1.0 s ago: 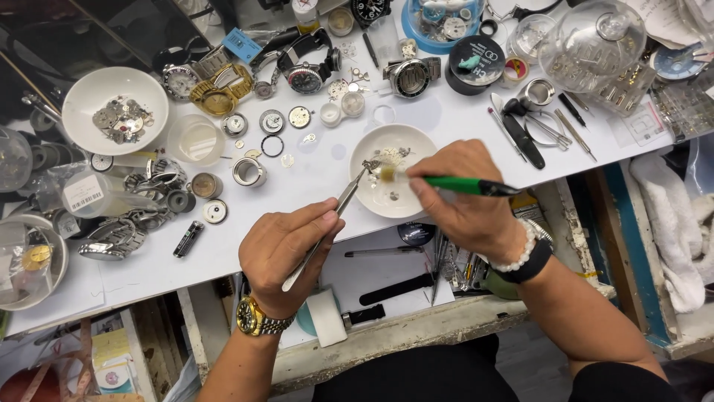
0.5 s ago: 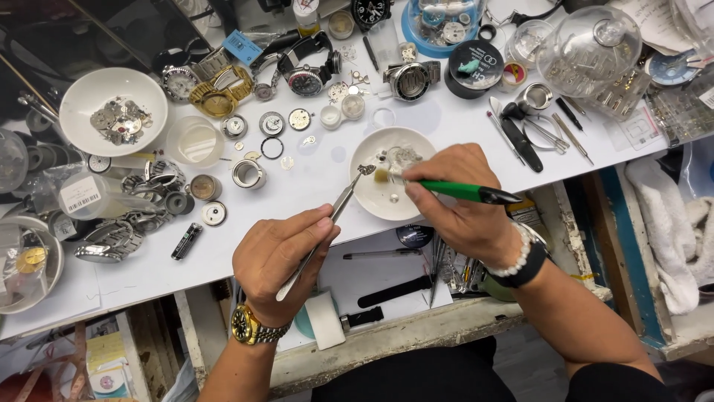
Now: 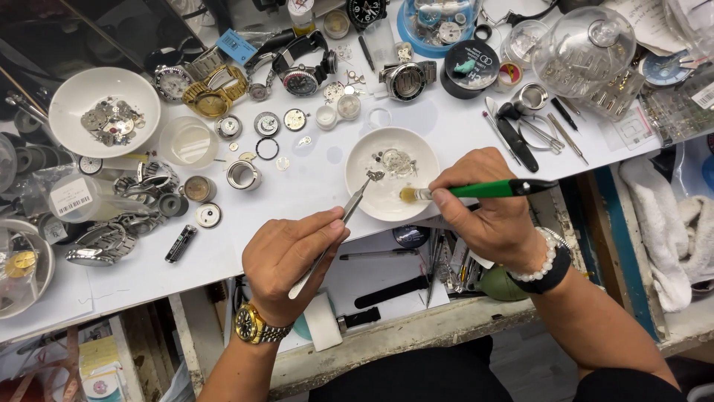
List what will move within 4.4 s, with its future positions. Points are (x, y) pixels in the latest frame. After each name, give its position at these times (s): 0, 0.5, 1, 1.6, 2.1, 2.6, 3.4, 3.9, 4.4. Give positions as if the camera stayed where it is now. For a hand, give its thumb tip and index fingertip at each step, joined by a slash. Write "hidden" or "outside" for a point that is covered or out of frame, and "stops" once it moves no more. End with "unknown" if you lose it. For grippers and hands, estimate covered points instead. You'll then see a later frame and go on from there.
metal tweezers: (331, 237) (349, 242) (336, 209) (332, 201) (348, 218) stops
green and black handled brush: (479, 190) (480, 172) (485, 173) (460, 186) (431, 169) (429, 155) (430, 156) (459, 146) (436, 154)
small metal watch movement plate: (375, 175) (391, 188) (397, 186) (393, 182) hidden hidden (395, 192) (398, 193) hidden
left hand: (338, 235)/(347, 224) (356, 237)/(365, 233) (353, 210)/(351, 195) (350, 198)/(347, 188) (366, 211)/(362, 203) (365, 216)/(359, 209) (366, 214)/(359, 209) (364, 215)/(360, 209) (369, 213)/(365, 206)
right hand: (437, 188)/(430, 185) (441, 170)/(434, 167) (444, 170)/(436, 169) (426, 184)/(418, 182) (405, 173)/(411, 172) (395, 171)/(399, 171) (399, 172)/(401, 172) (419, 156)/(424, 161) (403, 168)/(406, 171)

